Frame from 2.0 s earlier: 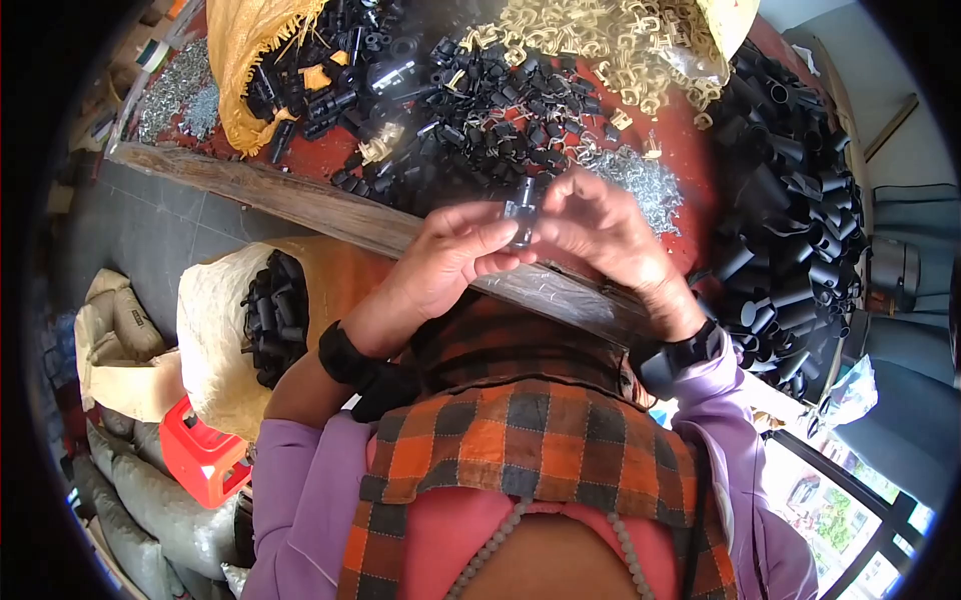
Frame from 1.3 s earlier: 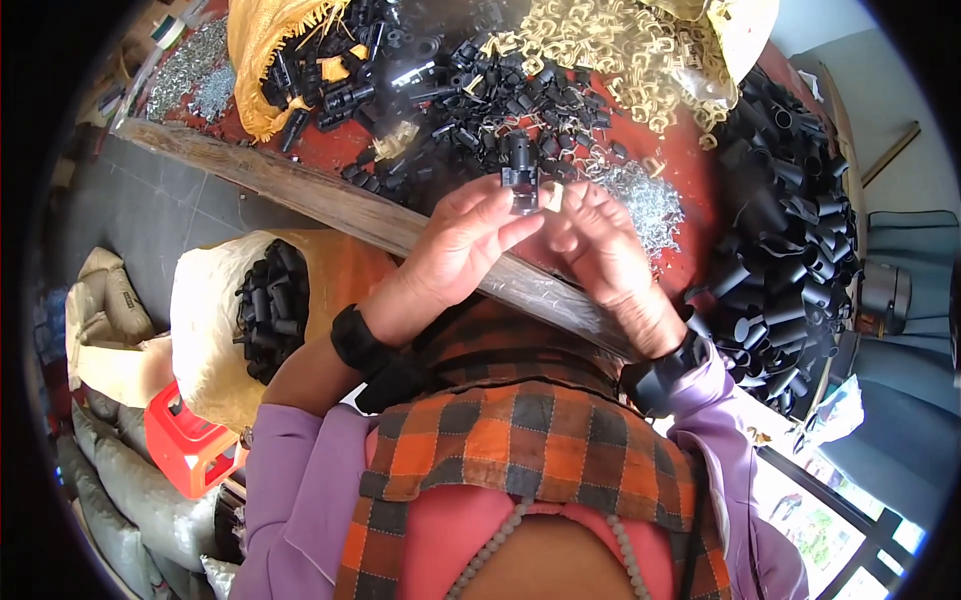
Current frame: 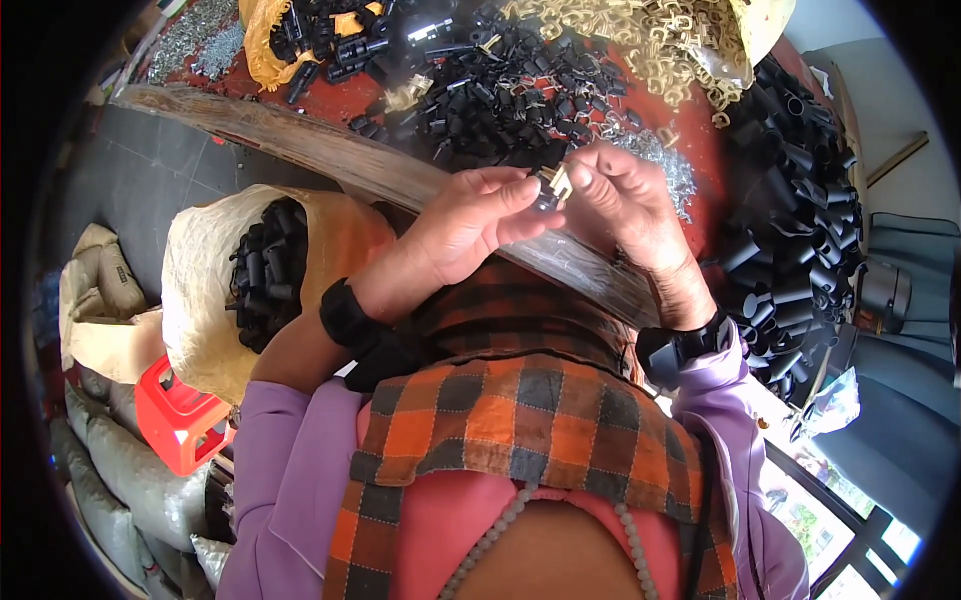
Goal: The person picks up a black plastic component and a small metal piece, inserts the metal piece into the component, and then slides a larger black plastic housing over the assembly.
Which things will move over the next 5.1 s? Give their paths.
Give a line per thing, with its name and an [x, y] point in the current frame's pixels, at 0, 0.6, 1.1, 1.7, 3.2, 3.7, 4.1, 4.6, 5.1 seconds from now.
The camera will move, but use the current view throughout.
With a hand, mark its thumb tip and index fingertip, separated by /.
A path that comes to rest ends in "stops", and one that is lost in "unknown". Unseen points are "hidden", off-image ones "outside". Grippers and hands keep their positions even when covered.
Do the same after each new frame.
black plastic latch component (first): [547, 186] [548, 202] [551, 190] [543, 191] [490, 138] [496, 169] [500, 156] [513, 111] [531, 123]
beige U-shaped plastic clip: [559, 183] [556, 192] [556, 183] [547, 181] [487, 146] [497, 159] [501, 151] [518, 133] [530, 146]
small black plastic button: hidden hidden hidden hidden hidden hidden hidden [554, 120] [562, 149]
left hand: [517, 175]/[545, 179] [529, 186]/[549, 198] [526, 176]/[552, 195] [517, 164]/[550, 182] [473, 141]/[494, 141] [490, 158]/[506, 161] [493, 154]/[507, 152] [498, 130]/[522, 121] [514, 144]/[535, 134]
right hand: [579, 170]/[565, 180] [564, 178]/[569, 183] [567, 165]/[570, 174] [565, 166]/[570, 176] [578, 186]/[571, 172] [619, 102]/[619, 98] [623, 78]/[612, 74] [577, 121]/[566, 89] [585, 147]/[573, 116]

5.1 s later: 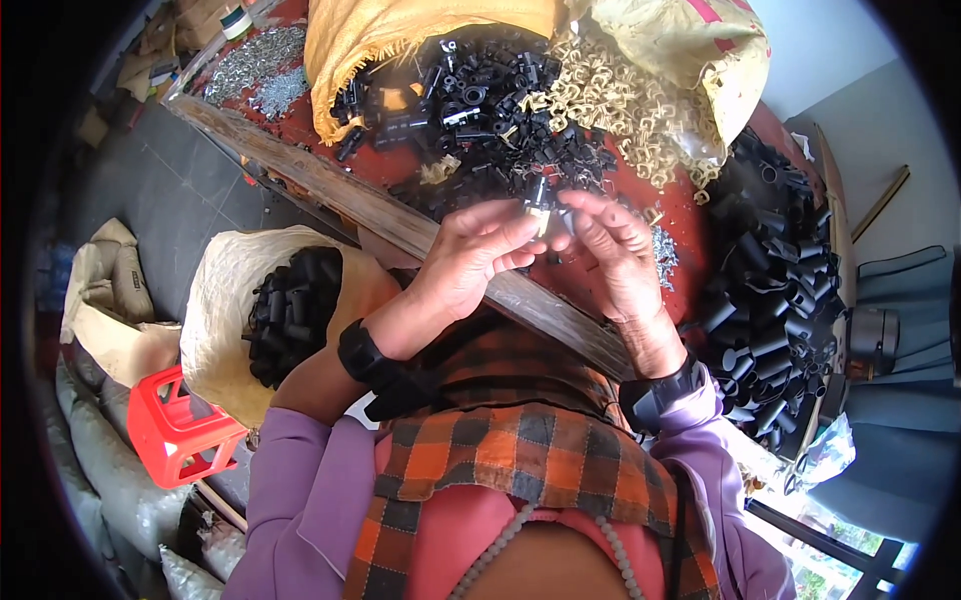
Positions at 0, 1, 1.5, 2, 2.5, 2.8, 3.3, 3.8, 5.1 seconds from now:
black plastic latch component (first): [538, 202] [565, 274] [552, 261] [538, 247] [588, 276] [625, 282] [642, 354] [654, 374] [655, 374]
beige U-shaped plastic clip: [536, 220] [544, 256] [548, 272] [531, 262] [578, 287] [613, 294] [631, 358] [644, 379] [647, 378]
black cylindrical plastic housing: hidden hidden hidden hidden [677, 291] [661, 286] hidden hidden [653, 315]
small dark hammer tool: hidden hidden hidden hidden hidden hidden hidden [680, 339] [736, 364]
left hand: [524, 218]/[540, 212] [553, 265]/[568, 279] [550, 262]/[553, 285] [522, 248]/[535, 245] [579, 270]/[589, 265] [610, 284]/[629, 274] [631, 370]/[647, 344] [642, 390]/[662, 363] [644, 391]/[661, 361]
right hand: [577, 222]/[569, 198] [567, 284]/[573, 263] [689, 290]/[696, 269] [703, 319]/[715, 283] [701, 286]/[700, 268] [668, 290]/[672, 264] [663, 308]/[675, 295] [707, 314]/[714, 306] [759, 342]/[750, 323]

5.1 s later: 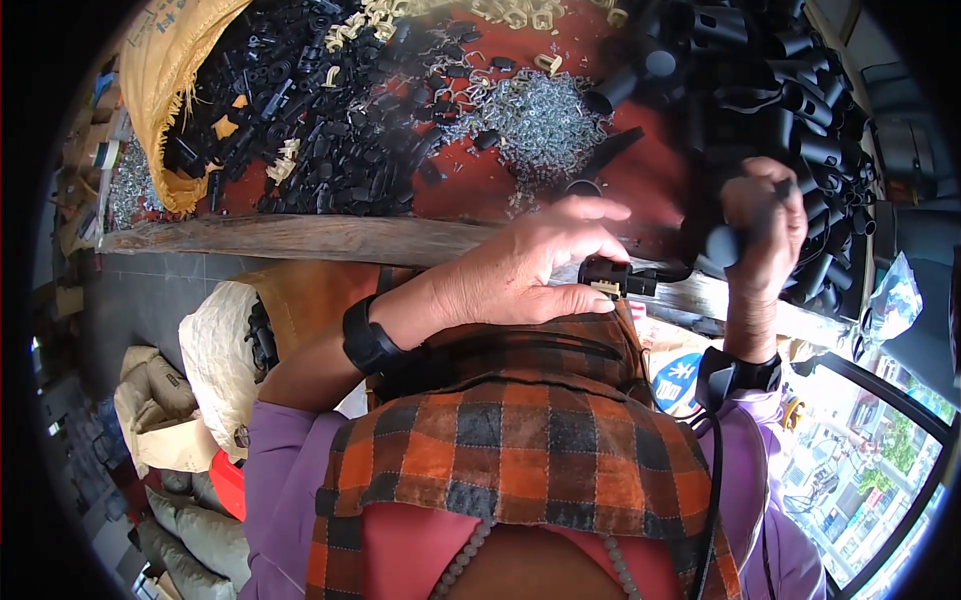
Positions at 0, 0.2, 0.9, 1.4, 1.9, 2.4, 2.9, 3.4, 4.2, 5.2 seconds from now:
black plastic latch component (first): [616, 277] [617, 268] [607, 273] [599, 283] [537, 210] [517, 210] hidden hidden hidden hidden
beige U-shaped plastic clip: [605, 288] [606, 275] [592, 283] [584, 292] [518, 218] [504, 212] hidden hidden hidden hidden
black cylindrical plastic housing: [583, 192] [583, 192] [583, 192] [636, 166] [693, 142] [581, 220] [559, 242] [553, 237] [534, 254] [542, 236]
small dark hammer tool: [743, 225] [737, 212] [663, 226] hidden hidden hidden hidden hidden hidden hidden
left hand: [606, 307]/[621, 256] [607, 297]/[621, 247] [593, 302]/[609, 254] [585, 308]/[603, 265] [520, 230]/[537, 196] [510, 222]/[529, 198] [508, 223]/[523, 209] [509, 210]/[521, 205] [512, 216]/[507, 166] [513, 240]/[526, 159]
right hand: [768, 185]/[745, 160] [765, 174]/[755, 149] [673, 245]/[635, 189] [582, 233]/[546, 183] [731, 123]/[684, 60] [586, 172]/[550, 180] [558, 182]/[529, 183] [561, 168]/[528, 181] [563, 302]/[480, 188] [575, 242]/[511, 143]

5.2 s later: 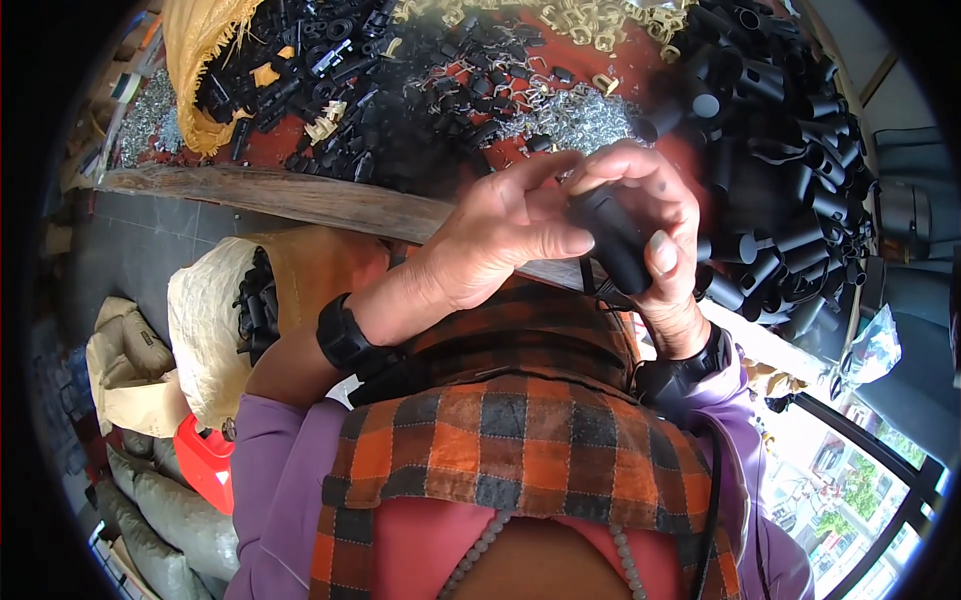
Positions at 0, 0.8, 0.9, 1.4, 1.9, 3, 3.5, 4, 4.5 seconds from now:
black cylindrical plastic housing: [611, 240] [485, 187] [457, 181] [310, 183] [202, 289] hidden hidden hidden hidden
black plastic latch component (second): hidden hidden hidden hidden hidden [279, 96] [406, 151] [491, 178] [505, 195]
left hand: [584, 239]/[590, 168] [486, 220]/[502, 145] [460, 215]/[469, 137] [328, 206]/[308, 136] [217, 292]/[194, 259] [271, 106]/[283, 88] [379, 159]/[407, 137] [456, 178]/[486, 170] [490, 203]/[516, 196]
right hand: [653, 250]/[594, 151] [612, 237]/[621, 121] [605, 228]/[615, 126] [585, 219]/[595, 144] [567, 215]/[567, 168] [565, 184]/[561, 164] [544, 157]/[545, 148] [504, 203]/[510, 190] [518, 225]/[512, 211]

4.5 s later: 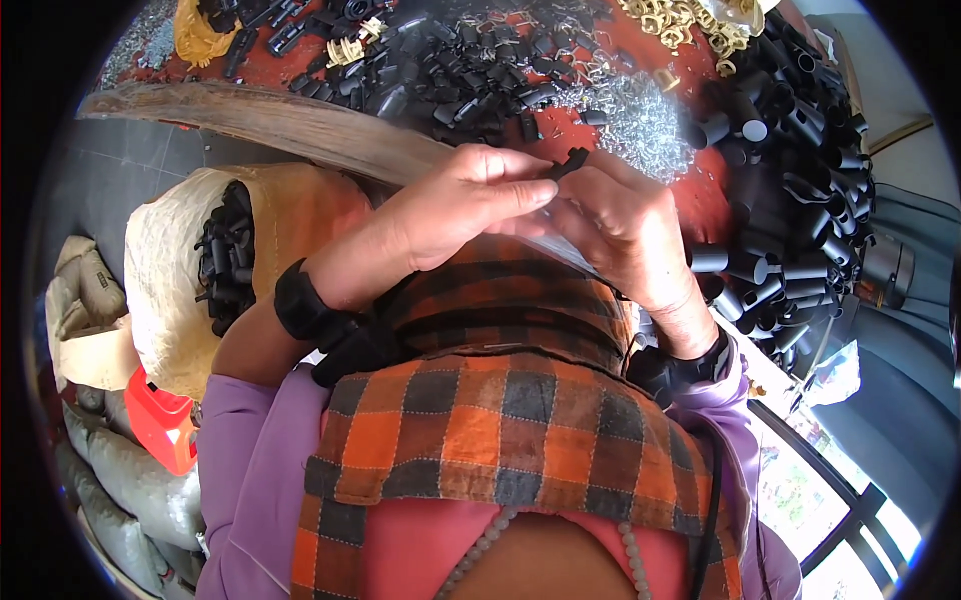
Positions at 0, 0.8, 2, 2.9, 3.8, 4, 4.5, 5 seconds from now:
black plastic latch component (second): [559, 171] [548, 133] hidden [531, 106] [535, 74] [539, 82] [535, 93] [555, 114]
small U-shaped metal wire clip: hidden hidden hidden [576, 57] [563, 105] [564, 113] [567, 105] [562, 144]
left hand: [546, 176]/[564, 173] [529, 141]/[545, 141] unknown
right hand: [566, 206]/[566, 191] [610, 48]/[616, 33] [578, 36]/[578, 35] [594, 62]/[590, 62] [576, 105]/[569, 101] [573, 110]/[561, 108] [582, 108]/[583, 103] [578, 126]/[590, 115]

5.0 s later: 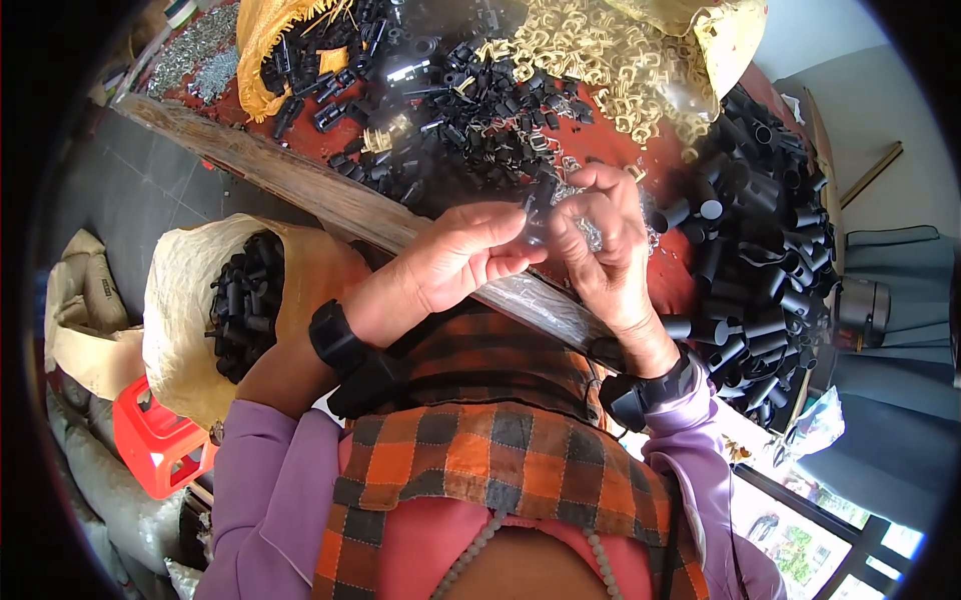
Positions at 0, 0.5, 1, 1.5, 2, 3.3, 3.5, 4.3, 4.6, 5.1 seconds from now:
black plastic latch component (second): [539, 210] [542, 213] [509, 195] [492, 182] [507, 205] [514, 226] [512, 223] [523, 222] [498, 200] [511, 205]
left hand: [507, 212]/[535, 212] [512, 219]/[539, 212] [484, 206]/[505, 193] [464, 192]/[486, 179] [479, 210]/[499, 201] [486, 229]/[510, 226] [484, 228]/[507, 219] [491, 231]/[514, 225] [487, 204]/[513, 205] [491, 211]/[511, 212]
right hand: [554, 220]/[564, 211] [552, 235]/[560, 228] [564, 244]/[568, 237] [528, 248]/[526, 242] [538, 244]/[547, 234] [554, 281]/[559, 272] [535, 318]/[530, 295] [524, 282]/[522, 254] [524, 282]/[525, 267] [514, 254]/[526, 244]

